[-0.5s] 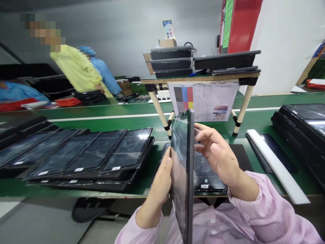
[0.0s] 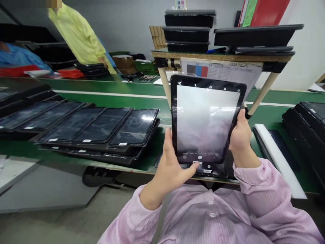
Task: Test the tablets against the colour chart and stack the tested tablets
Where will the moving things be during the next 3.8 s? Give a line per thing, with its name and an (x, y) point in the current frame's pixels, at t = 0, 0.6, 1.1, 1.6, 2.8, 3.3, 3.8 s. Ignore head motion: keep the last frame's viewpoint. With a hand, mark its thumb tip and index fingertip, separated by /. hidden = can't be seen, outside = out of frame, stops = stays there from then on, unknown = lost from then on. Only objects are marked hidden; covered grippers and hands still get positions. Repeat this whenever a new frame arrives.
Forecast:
black tablet with white label: (206, 122) (205, 121) (201, 131) (223, 145) (240, 154) stops
left hand: (197, 161)/(167, 130) (204, 162)/(172, 136) (175, 142)/(171, 130) (200, 146)/(195, 136) (201, 154)/(202, 147) (175, 152)/(175, 146) (181, 155)/(183, 149)
right hand: (240, 106)/(221, 108) (241, 107)/(222, 106) (244, 112)/(226, 100) (259, 134)/(253, 113) (250, 158)/(245, 144) (224, 157)/(219, 153) (241, 161)/(236, 153)

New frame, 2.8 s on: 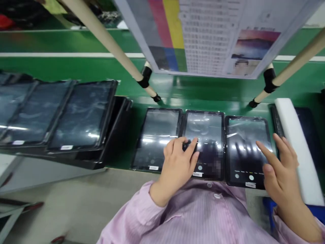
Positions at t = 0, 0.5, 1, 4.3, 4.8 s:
black tablet with white label: hidden hidden hidden (169, 138) (158, 138)
black tablet with white label: (38, 112) (38, 112) (38, 112) (217, 134) (216, 135)
black tablet with white label: (84, 115) (84, 115) (84, 115) hidden (262, 153)
left hand: (191, 151)/(193, 139) (155, 149)/(156, 138) (164, 151)/(168, 141) (162, 171)/(161, 142) (139, 167)/(138, 150)
right hand: (264, 164)/(261, 144) (223, 156)/(216, 148) (248, 163)/(241, 149) unknown

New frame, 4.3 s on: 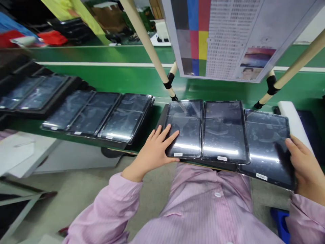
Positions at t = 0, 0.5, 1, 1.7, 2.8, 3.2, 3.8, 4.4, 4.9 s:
black tablet with white label: (185, 129) (175, 128) (170, 127) stops
black tablet with white label: (224, 131) (223, 132) (221, 131) (204, 136) (203, 138) (204, 141) (211, 135) stops
black tablet with white label: hidden (266, 148) (264, 148) (262, 148) (258, 148) (258, 149) (260, 147) (263, 144) (263, 144)
white foam strip: (295, 125) (295, 125) (295, 125) (295, 125) (295, 125) (295, 125) (295, 125) (294, 129) (306, 132)
left hand: (175, 159)/(177, 133) (158, 152)/(159, 138) (215, 152)/(216, 140) (212, 110)/(213, 106) (234, 113)/(232, 110) (233, 113)/(229, 109) (187, 152)/(196, 142) (190, 124)/(191, 114) (175, 159)/(185, 152)

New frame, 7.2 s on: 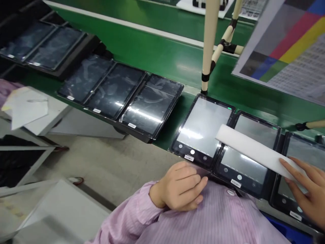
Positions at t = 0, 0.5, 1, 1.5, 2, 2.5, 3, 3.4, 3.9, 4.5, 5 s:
white foam strip: (262, 155) (309, 191) (315, 194) outside outside outside outside outside outside outside outside
left hand: (201, 195)/(209, 182) (232, 189)/(237, 180) (257, 213)/(259, 199) (287, 219)/(294, 210) (302, 224)/(300, 215) (264, 205)/(275, 202) (308, 226)/(304, 214) (305, 220)/(302, 212) (271, 201)/(279, 194) (239, 194)/(249, 185) (197, 175)/(205, 166)
right hand: (289, 178)/(284, 162) outside outside outside outside outside outside outside outside (312, 206)/(319, 186) outside

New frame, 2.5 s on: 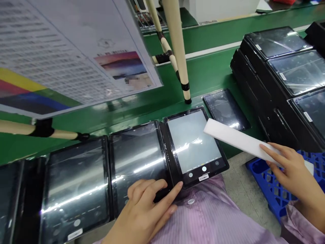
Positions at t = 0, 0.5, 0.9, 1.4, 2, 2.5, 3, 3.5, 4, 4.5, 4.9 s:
black tablet with white label: (77, 190) (77, 190) (77, 190) (77, 190) (77, 190) (77, 190) (96, 177) (32, 212) (15, 194) (47, 173) (38, 166)
white foam strip: (249, 144) (243, 141) (242, 139) (238, 110) (220, 178) stops
left hand: (167, 201)/(179, 186) (198, 185)/(203, 172) (186, 187)/(195, 175) (165, 194)/(176, 178) (138, 219)/(144, 198) outside/(101, 221) (35, 217)/(48, 195) outside unknown
right hand: (269, 159)/(261, 147) (269, 157)/(259, 145) (269, 158)/(259, 143) (251, 140)/(253, 125) (219, 152)/(219, 132) (235, 142)/(238, 122) (214, 151)/(216, 131) (97, 207)/(94, 174) outside/(79, 149) (58, 204)/(85, 171) (60, 195)/(82, 164)

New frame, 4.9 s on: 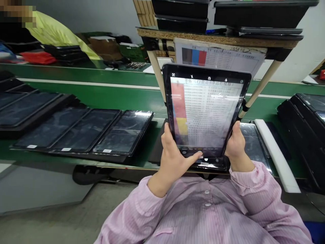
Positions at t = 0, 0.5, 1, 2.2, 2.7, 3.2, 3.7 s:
black tablet with white label: (204, 113) (199, 116) (184, 123) (161, 139) stops
black tablet with white label: (211, 163) (211, 163) (211, 163) (209, 146) (205, 123) (207, 116) (206, 114)
left hand: (202, 152)/(165, 122) (167, 139)/(164, 122) (159, 141)/(152, 127) (186, 162)/(194, 168) (175, 153)/(179, 140) (201, 154)/(168, 126) (204, 152)/(168, 125)
right hand: (238, 117)/(214, 119) (237, 121)/(219, 106) (216, 117)/(219, 82) (232, 109)/(226, 113) (247, 115)/(236, 95) (239, 106)/(225, 105) (241, 105)/(225, 106)

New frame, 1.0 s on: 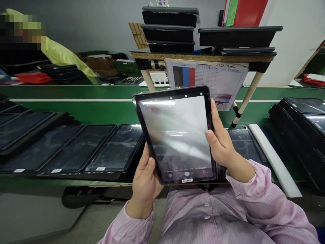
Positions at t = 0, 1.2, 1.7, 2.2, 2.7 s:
black tablet with white label: (178, 136) (155, 154) stops
black tablet with white label: (211, 184) (205, 155) (198, 134) (200, 125) (199, 124)
left hand: (154, 155)/(146, 141) (184, 174)/(192, 179) (170, 166)/(175, 152) (198, 164)/(163, 139) (200, 161)/(162, 138)
right hand: (206, 129)/(207, 96) (224, 117)/(220, 120) (234, 125)/(224, 106) (229, 114)/(217, 114) (230, 114)/(216, 115)

